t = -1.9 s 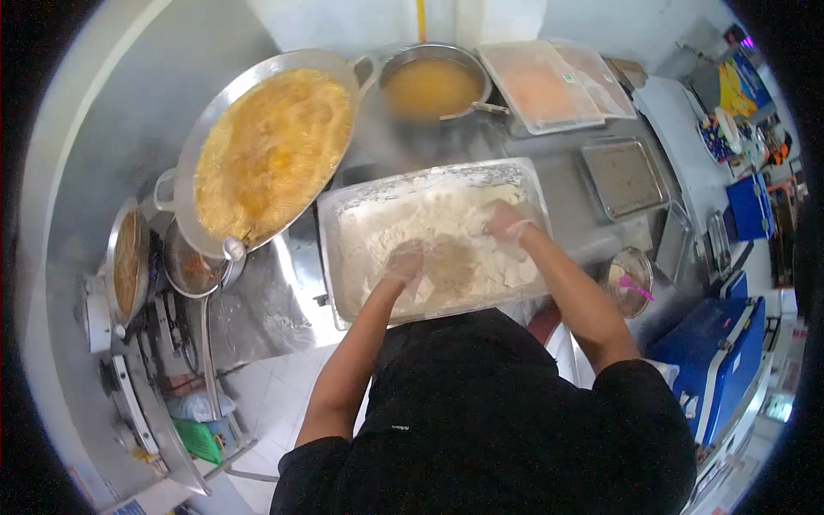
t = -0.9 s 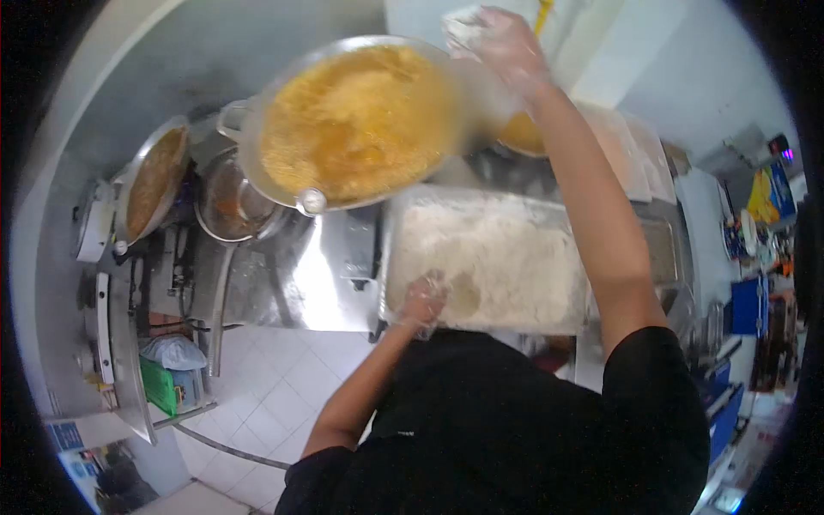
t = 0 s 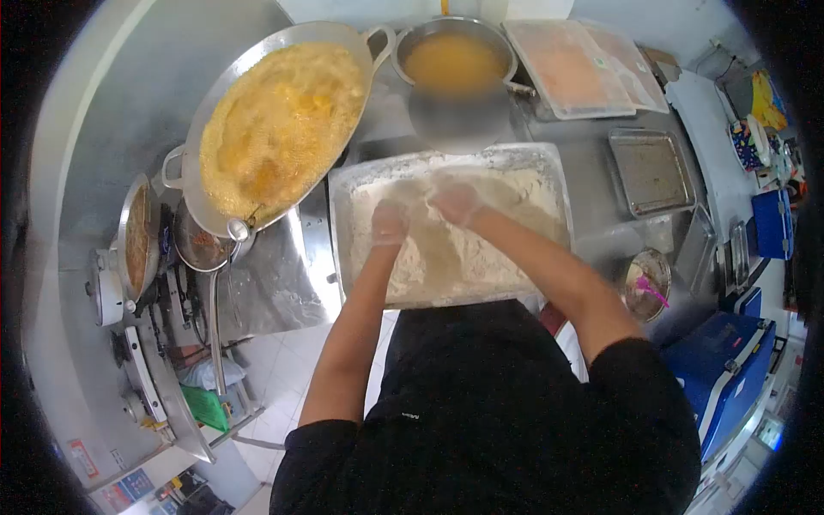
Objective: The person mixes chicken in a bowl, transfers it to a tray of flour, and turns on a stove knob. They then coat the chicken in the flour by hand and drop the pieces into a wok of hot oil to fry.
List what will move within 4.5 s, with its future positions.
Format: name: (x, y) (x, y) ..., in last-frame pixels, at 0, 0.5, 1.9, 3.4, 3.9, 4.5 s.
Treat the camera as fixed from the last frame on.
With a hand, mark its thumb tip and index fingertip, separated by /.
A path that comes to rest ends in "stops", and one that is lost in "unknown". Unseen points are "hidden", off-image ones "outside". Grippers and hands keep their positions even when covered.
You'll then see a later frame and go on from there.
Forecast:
left hand: (410, 211)/(404, 210) (438, 241)/(436, 236) (416, 202)/(398, 185) (474, 261)/(473, 232) (436, 241)/(433, 232) (452, 228)/(448, 221)
right hand: (438, 205)/(438, 205) (471, 249)/(468, 242) (394, 144)/(387, 134) (512, 257)/(519, 237) (513, 228)/(511, 205) (477, 205)/(475, 195)

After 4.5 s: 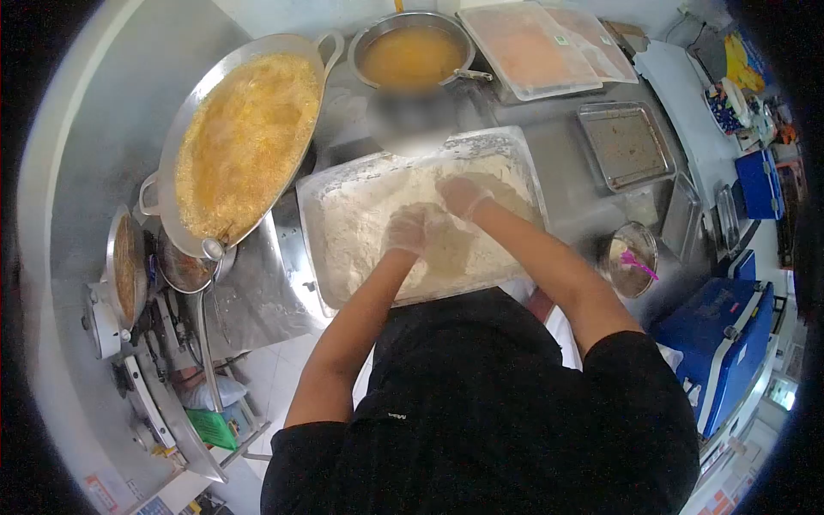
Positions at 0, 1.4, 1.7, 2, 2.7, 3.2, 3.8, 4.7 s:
flour-coated chicken pieces: hidden (443, 239) (458, 236) (445, 237) (271, 120) hidden hidden hidden
left hand: (422, 223)/(417, 217) (435, 245)/(433, 235) (434, 240)/(432, 232) (445, 242)/(449, 231) (469, 256)/(470, 250) (421, 240)/(419, 237) (413, 239)/(411, 232) (403, 237)/(396, 235)
right hand: (447, 197)/(444, 187) (456, 241)/(445, 226) (468, 237)/(464, 232) (455, 238)/(455, 229) (283, 109)/(287, 103) (286, 76)/(284, 65) (465, 205)/(460, 195) (441, 252)/(442, 250)

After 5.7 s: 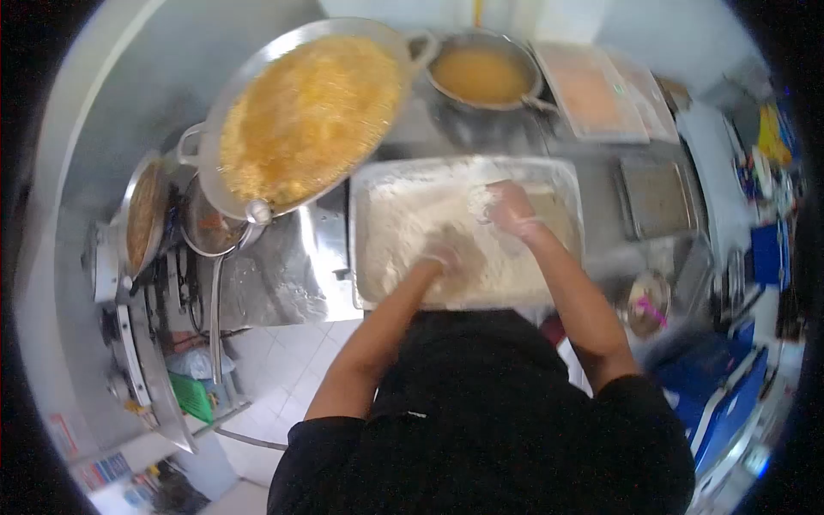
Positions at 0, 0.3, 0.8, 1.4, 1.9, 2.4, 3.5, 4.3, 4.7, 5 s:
flour-coated chicken pieces: (482, 202) (351, 110) hidden hidden hidden hidden hidden hidden hidden hidden
flour-coated chicken pieces: hidden hidden hidden hidden (495, 244) hidden (452, 165) hidden hidden hidden
flour-coated chicken pieces: hidden hidden hidden hidden hidden hidden hidden (438, 233) (459, 235) hidden
left hand: (467, 260)/(461, 241) (481, 278)/(483, 269) (443, 250)/(443, 241) (478, 266)/(483, 250) (463, 244)/(457, 243) (445, 224)/(447, 220) (477, 275)/(473, 266) (444, 229)/(450, 225) (450, 216)/(471, 220) (460, 242)/(457, 235)
right hand: (481, 207)/(478, 192) (361, 111)/(359, 101) (460, 186)/(459, 163) (509, 265)/(509, 244) (507, 250)/(501, 230) (524, 258)/(524, 258) (461, 168)/(459, 160) (484, 274)/(481, 255) (497, 248)/(496, 236) (496, 237)/(495, 231)

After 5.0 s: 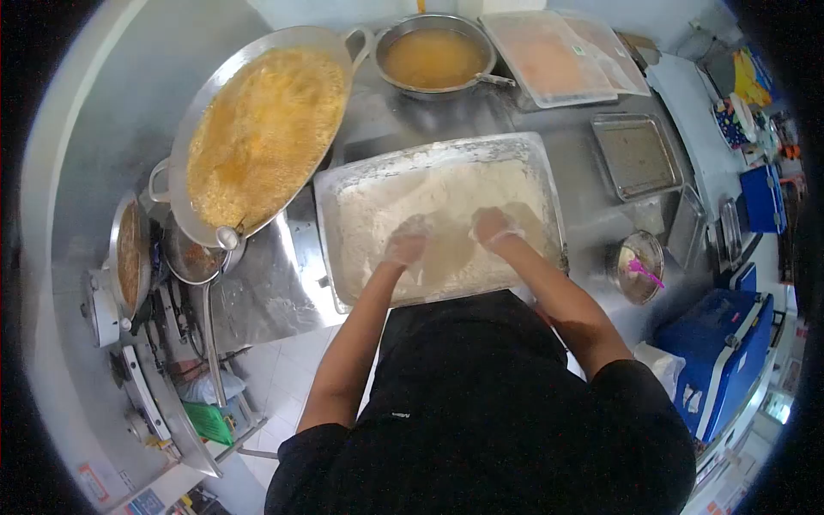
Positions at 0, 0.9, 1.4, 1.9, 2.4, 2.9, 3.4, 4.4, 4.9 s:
flour-coated chicken pieces: hidden hidden (500, 225) (448, 237) (441, 240) (289, 138) hidden hidden hidden
flour-coated chicken pieces: hidden hidden hidden hidden hidden hidden hidden (427, 222) (468, 218)
left hand: (432, 232)/(430, 225) (398, 229)/(393, 223) (428, 251)/(422, 250) (436, 252)/(441, 246) (435, 249)/(438, 246) (465, 241)/(461, 229) (429, 198)/(418, 192) (425, 231)/(428, 220) (421, 234)/(421, 229)
right hand: (468, 221)/(467, 216) (418, 281)/(418, 263) (504, 229)/(496, 220) (456, 236)/(450, 223) (457, 239)/(449, 231) (359, 138)/(347, 119) (463, 210)/(481, 179) (480, 228)/(473, 215) (485, 237)/(479, 228)

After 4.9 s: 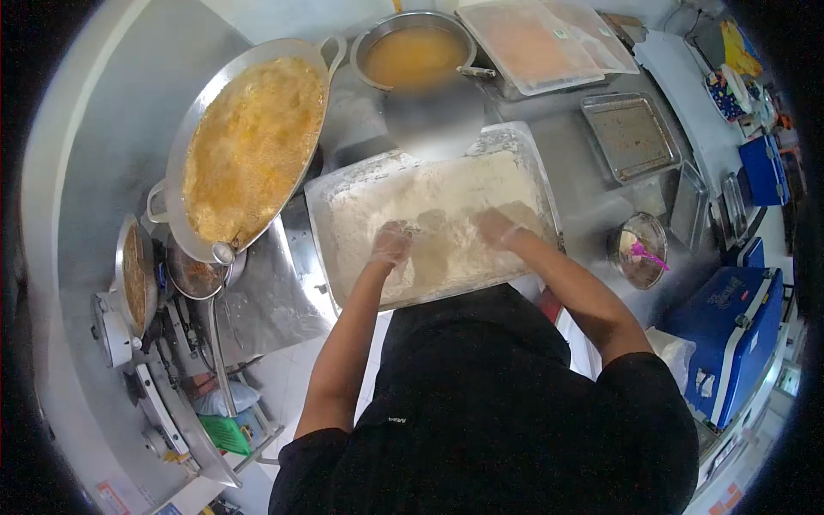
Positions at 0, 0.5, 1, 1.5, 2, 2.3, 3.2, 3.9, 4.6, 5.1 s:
flour-coated chicken pieces: (455, 215) (500, 208) (446, 231) (219, 175) hidden hidden hidden hidden hidden hidden
left hand: (413, 234)/(413, 229) (433, 248)/(427, 246) (434, 239)/(434, 240) (468, 254)/(464, 243) (438, 208)/(423, 189) (425, 245)/(424, 234) (404, 240)/(417, 221) (415, 232)/(415, 223) (418, 217)/(407, 201) (436, 235)/(425, 223)
right hand: (479, 232)/(472, 223) (502, 220)/(493, 202) (461, 230)/(461, 226) (313, 139)/(290, 112) (455, 213)/(454, 190) (482, 246)/(479, 231) (492, 216)/(486, 206) (469, 220)/(471, 219) (462, 198)/(471, 177) (494, 231)/(495, 217)

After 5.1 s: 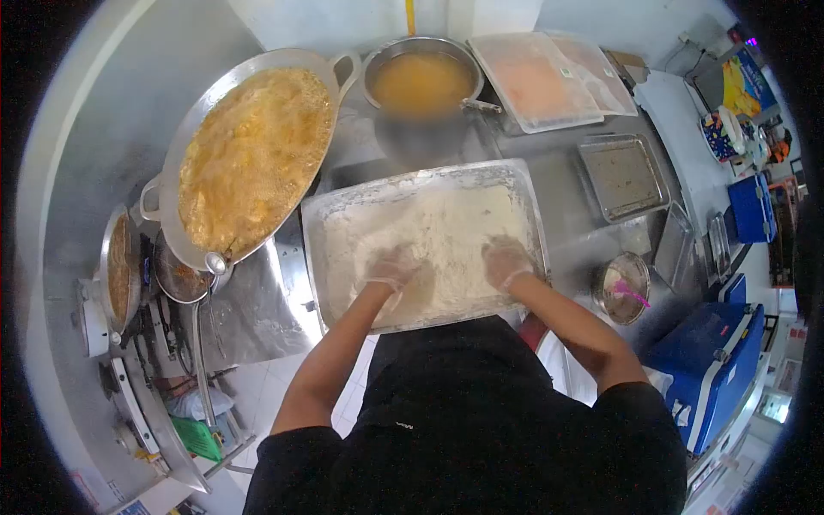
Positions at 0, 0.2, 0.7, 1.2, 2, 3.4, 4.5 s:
left hand: (429, 264)/(418, 252) (436, 280)/(437, 262) (405, 240)/(396, 229) (358, 226)/(390, 217) (410, 263)/(415, 257) (431, 278)/(434, 264) (203, 388)/(178, 374)
right hand: (484, 264)/(486, 250) (457, 278)/(463, 264) (477, 231)/(480, 226) (477, 238)/(486, 236) (433, 247)/(419, 256) (639, 260)/(640, 245) (233, 373)/(242, 354)

